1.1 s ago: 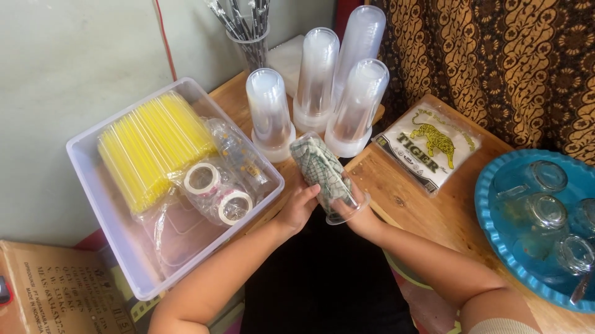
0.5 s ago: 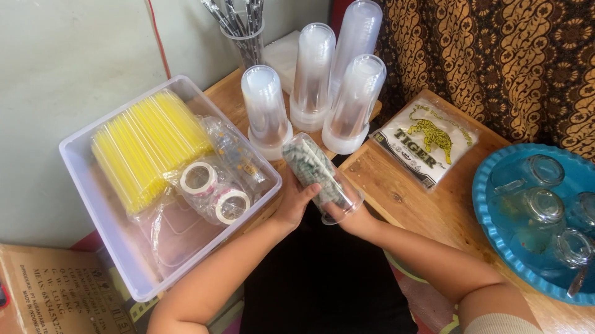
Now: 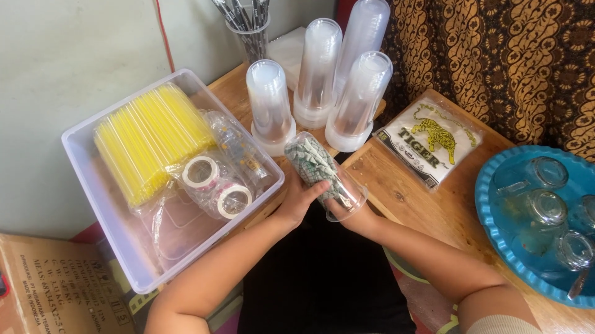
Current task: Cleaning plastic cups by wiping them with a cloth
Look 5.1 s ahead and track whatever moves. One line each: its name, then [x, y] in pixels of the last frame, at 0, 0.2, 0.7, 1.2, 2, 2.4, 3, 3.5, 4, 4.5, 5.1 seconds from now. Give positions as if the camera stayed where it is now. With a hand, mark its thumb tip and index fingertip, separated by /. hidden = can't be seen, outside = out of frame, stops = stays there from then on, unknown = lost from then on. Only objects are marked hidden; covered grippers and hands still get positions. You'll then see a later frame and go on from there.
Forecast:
clear plastic cup: [325, 175] [327, 172] [325, 173] [325, 174] [288, 155] [301, 130] [383, 30] [363, 83] [362, 88] stops
green checkered cloth: [316, 166] [320, 165] [316, 165] [317, 167] [339, 173] [338, 167] [326, 174] [325, 177] [339, 159] [330, 159] [332, 162]
left hand: [329, 181]/[300, 147] [329, 182]/[302, 147] [335, 184]/[310, 150] [339, 189]/[321, 153] [321, 177]/[281, 136] [342, 147]/[272, 104] [404, 68]/[349, 9] [385, 105]/[344, 61] [336, 179]/[330, 131] [310, 155]/[316, 149] [348, 199]/[338, 170]
right hand: [318, 194]/[332, 163] [327, 190]/[332, 159] [316, 190]/[328, 158] [328, 197]/[329, 161] [368, 188]/[331, 158] [336, 179]/[335, 145] [325, 184]/[322, 158] [325, 184]/[324, 158] [337, 175]/[339, 157] [328, 176]/[349, 145] [338, 170]/[350, 142]

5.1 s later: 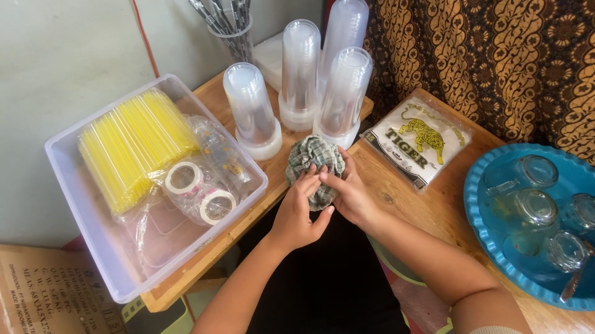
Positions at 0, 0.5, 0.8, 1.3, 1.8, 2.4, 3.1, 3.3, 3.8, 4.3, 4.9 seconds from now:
green checkered cloth: [314, 167] [319, 190] [328, 178] [325, 170] [291, 183] [274, 166] [279, 164] [285, 157] [284, 170] stops
short stack of clear plastic cups: [252, 110] [252, 110] [252, 110] [252, 110] [250, 110] [242, 103] [249, 106] [246, 109] [240, 109] [252, 106] [249, 109]
left hand: [331, 204]/[319, 175] [302, 183]/[301, 183] [324, 196]/[327, 182] [299, 162]/[291, 140] [270, 113]/[226, 72] [259, 103]/[218, 74] [269, 108]/[226, 72] [261, 105]/[231, 80] [257, 115]/[234, 84] [267, 110]/[239, 85] [268, 117]/[242, 84]
right hand: [322, 175]/[335, 146] [318, 194]/[323, 148] [328, 174]/[329, 153] [317, 177]/[330, 149] [299, 193]/[276, 164] [276, 184]/[263, 147] [280, 180]/[273, 150] [276, 169]/[285, 149] [246, 162]/[272, 110] [248, 162]/[271, 125] [247, 162]/[266, 117]

